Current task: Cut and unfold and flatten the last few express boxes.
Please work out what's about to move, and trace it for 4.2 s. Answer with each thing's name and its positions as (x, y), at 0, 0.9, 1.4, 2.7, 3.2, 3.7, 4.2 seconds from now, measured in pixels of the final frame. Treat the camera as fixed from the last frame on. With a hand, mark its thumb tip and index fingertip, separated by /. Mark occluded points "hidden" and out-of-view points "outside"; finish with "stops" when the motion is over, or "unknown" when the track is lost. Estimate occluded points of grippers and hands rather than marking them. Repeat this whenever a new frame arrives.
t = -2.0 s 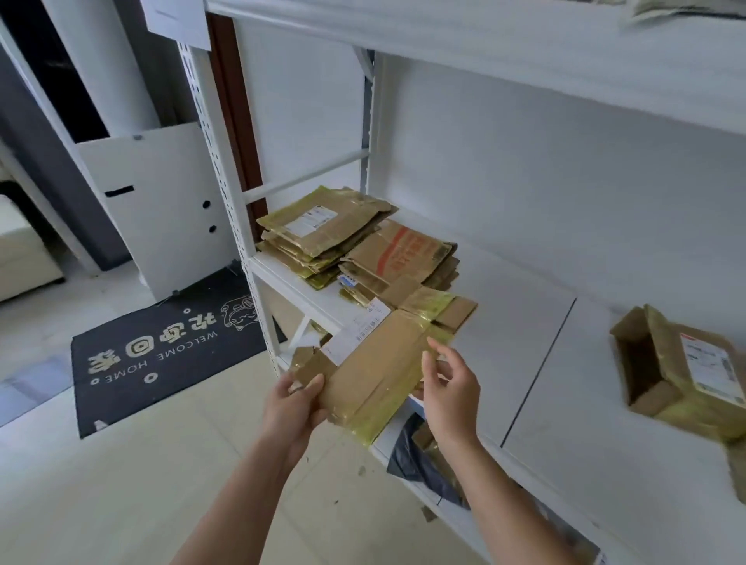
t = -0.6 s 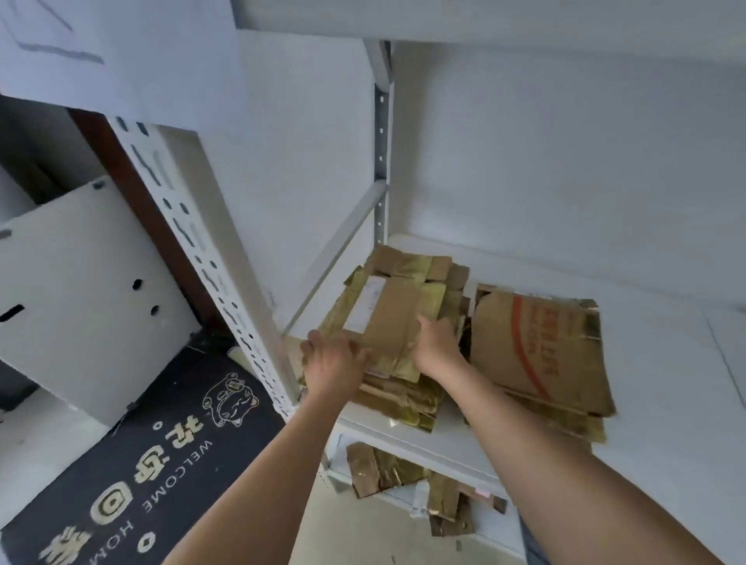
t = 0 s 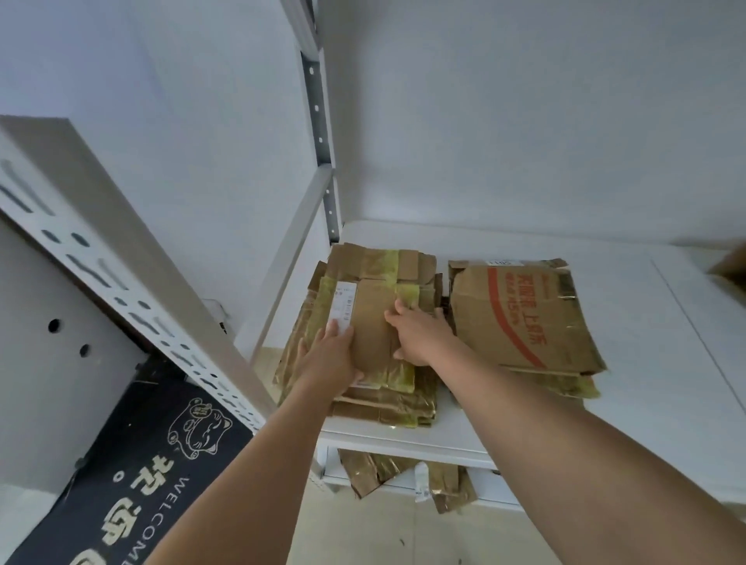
flattened cardboard box with yellow tape: (373, 318) (381, 293) stops
small cardboard box with white shipping label: (734, 268) (734, 268) (734, 268) (712, 396) (745, 407) outside outside
left hand: (361, 370)/(350, 319) outside outside outside outside outside outside
right hand: (396, 348)/(386, 305) outside outside outside outside outside outside

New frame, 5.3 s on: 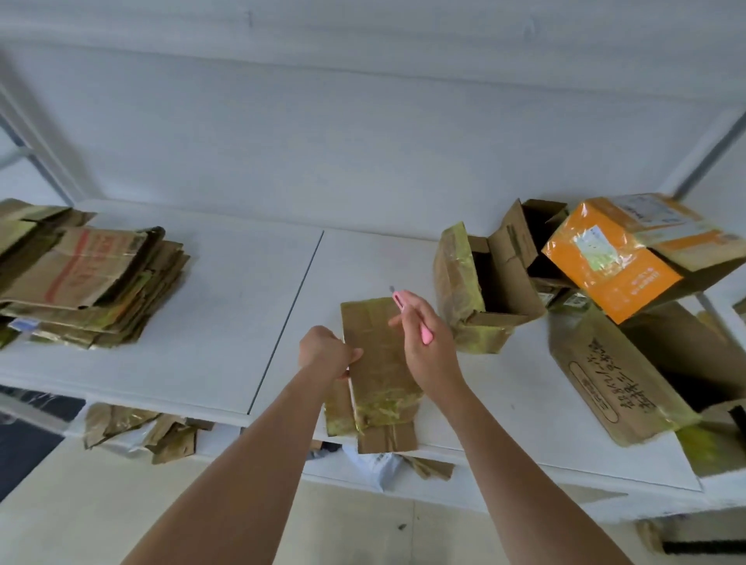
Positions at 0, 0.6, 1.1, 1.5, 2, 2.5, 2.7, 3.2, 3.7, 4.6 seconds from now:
small cardboard box with white shipping label: (379, 367) (380, 369) (380, 370) (378, 371) (380, 367) (404, 374) (413, 369) (409, 385) stops
pink utility knife: (413, 318) (406, 322) (395, 325) (404, 355) (424, 435) (472, 425) (487, 401) (494, 392) (502, 427) (495, 434)
left hand: (360, 351)/(343, 348) (356, 350)/(348, 362) (353, 352)/(347, 364) (357, 350)/(341, 360) (355, 354)/(341, 361) (391, 370)/(360, 323) (416, 373)/(379, 336) (413, 373)/(373, 330) (422, 405)/(424, 334) (416, 397)/(420, 335)
right hand: (406, 308)/(394, 298) (391, 311)/(390, 313) (383, 315)/(388, 322) (385, 342)/(396, 355) (407, 405)/(410, 422) (468, 389)/(470, 402) (489, 373)/(489, 377) (489, 364)/(488, 367) (488, 386)/(489, 392) (476, 396)/(473, 407)

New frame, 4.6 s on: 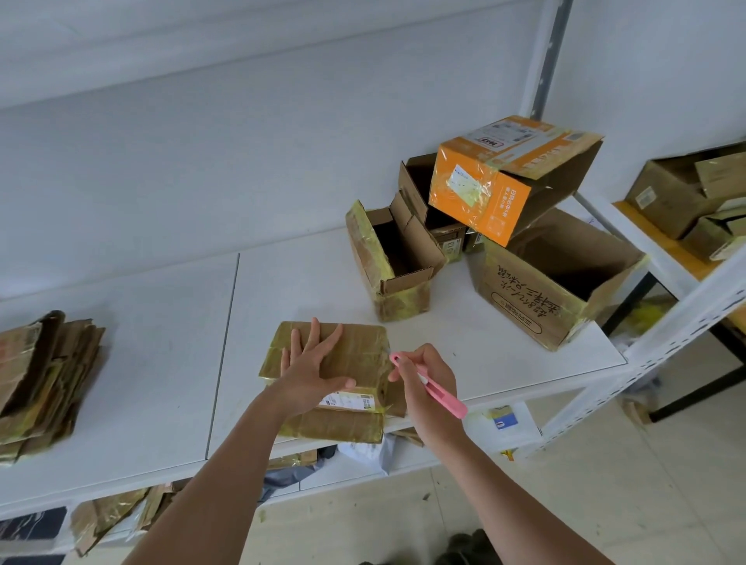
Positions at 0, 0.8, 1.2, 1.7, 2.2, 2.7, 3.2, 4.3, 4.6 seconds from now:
small cardboard box with white shipping label: (335, 373) (335, 372) (333, 378) (340, 385) (322, 386) (325, 382) (325, 382) (327, 379) (316, 392)
pink utility knife: (430, 387) (449, 397) (410, 363) (415, 361) (409, 374) (419, 347) (416, 339) (439, 360) (436, 346)
left hand: (353, 381)/(341, 321) (355, 381)/(344, 324) (329, 361)/(242, 349) (338, 362)/(336, 317) (347, 399)/(329, 327) (344, 388)/(332, 338) (346, 389)/(332, 339) (348, 371)/(324, 330) (315, 365)/(283, 339)
right hand: (400, 360)/(399, 370) (407, 377)/(412, 391) (387, 332)/(389, 342) (393, 326)/(392, 335) (383, 347)/(384, 354) (384, 333)/(386, 337) (381, 328)/(385, 340) (444, 359)/(448, 323) (348, 363)/(363, 324)

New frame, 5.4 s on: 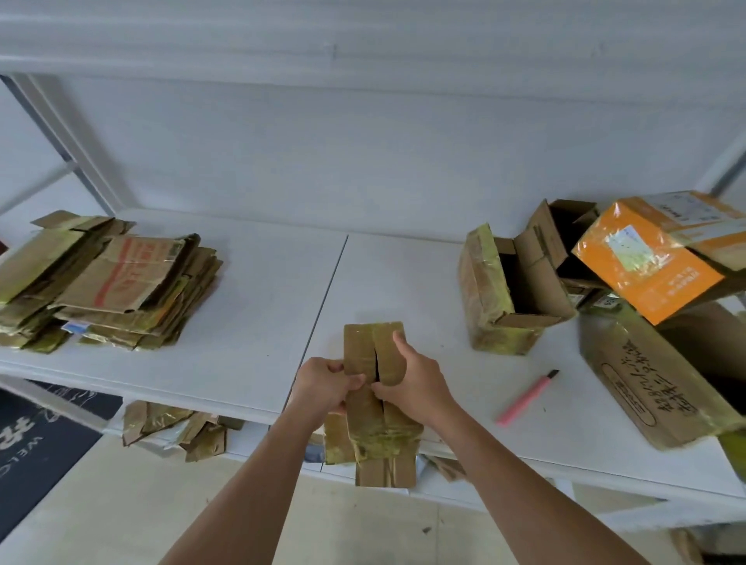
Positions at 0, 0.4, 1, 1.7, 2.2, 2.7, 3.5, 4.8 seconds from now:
small cardboard box with white shipping label: (378, 390) (381, 395) (372, 376) (361, 358) (358, 359) (381, 359) (391, 358) (369, 331)
left hand: (366, 379)/(361, 375) (365, 378)/(364, 377) (356, 364)/(352, 350) (341, 366)/(347, 351) (333, 366)/(339, 354) (339, 364)/(344, 355) (345, 352)/(358, 356) (303, 363)/(313, 346)
right hand: (368, 384)/(398, 326) (379, 388)/(397, 330) (390, 378)/(403, 315) (362, 325)/(401, 297) (387, 338)/(392, 303) (421, 346)/(413, 279) (416, 345)/(436, 304) (433, 336)/(417, 316)

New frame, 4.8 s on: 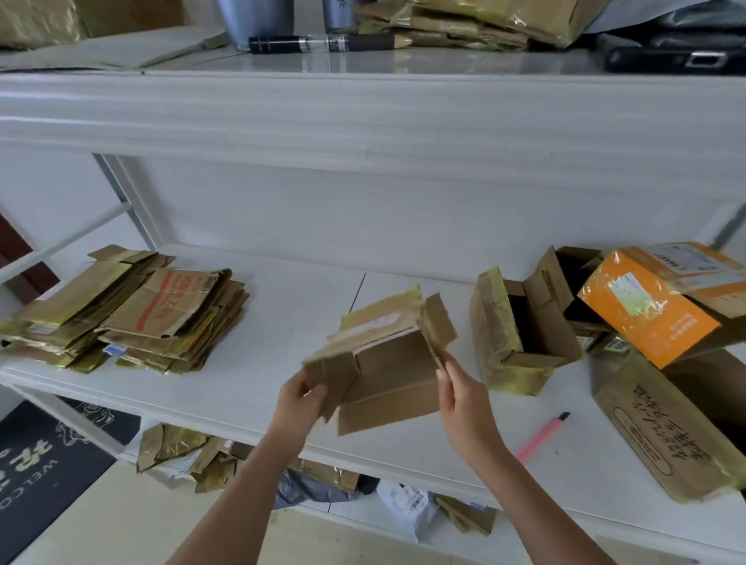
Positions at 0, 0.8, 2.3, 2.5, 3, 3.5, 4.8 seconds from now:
small cardboard box with white shipping label: (382, 363) (359, 436) (112, 365) (61, 359) (77, 285) (64, 290) (75, 284)
left hand: (320, 392)/(330, 376) (308, 443)/(297, 439) (78, 423)/(68, 426) (26, 417)/(10, 430) (31, 321)/(2, 327) (32, 312)/(13, 304) (56, 310)/(54, 277)
right hand: (443, 371)/(427, 350) (389, 457)/(392, 408) (155, 368)/(181, 322) (121, 349)/(137, 309) (124, 273)/(143, 252) (107, 278)/(125, 262) (81, 311)/(80, 280)

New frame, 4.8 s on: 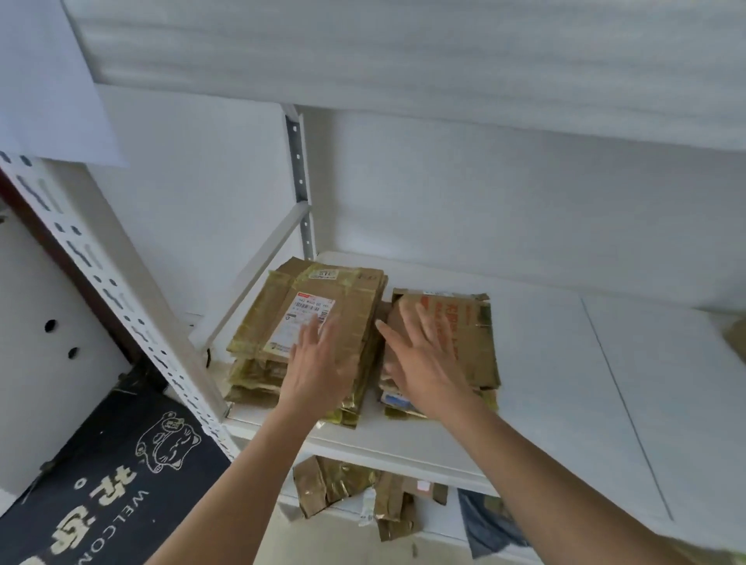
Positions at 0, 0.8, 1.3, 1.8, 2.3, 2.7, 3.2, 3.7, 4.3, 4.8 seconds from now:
narrow cardboard box covered in yellow tape: (737, 335) (737, 335) (737, 335) (714, 366) (608, 411) (602, 425) (609, 426) (662, 462) stops
left hand: (355, 355)/(339, 309) outside outside outside outside outside outside outside outside outside
right hand: (388, 357)/(379, 314) outside outside outside outside outside outside outside outside outside

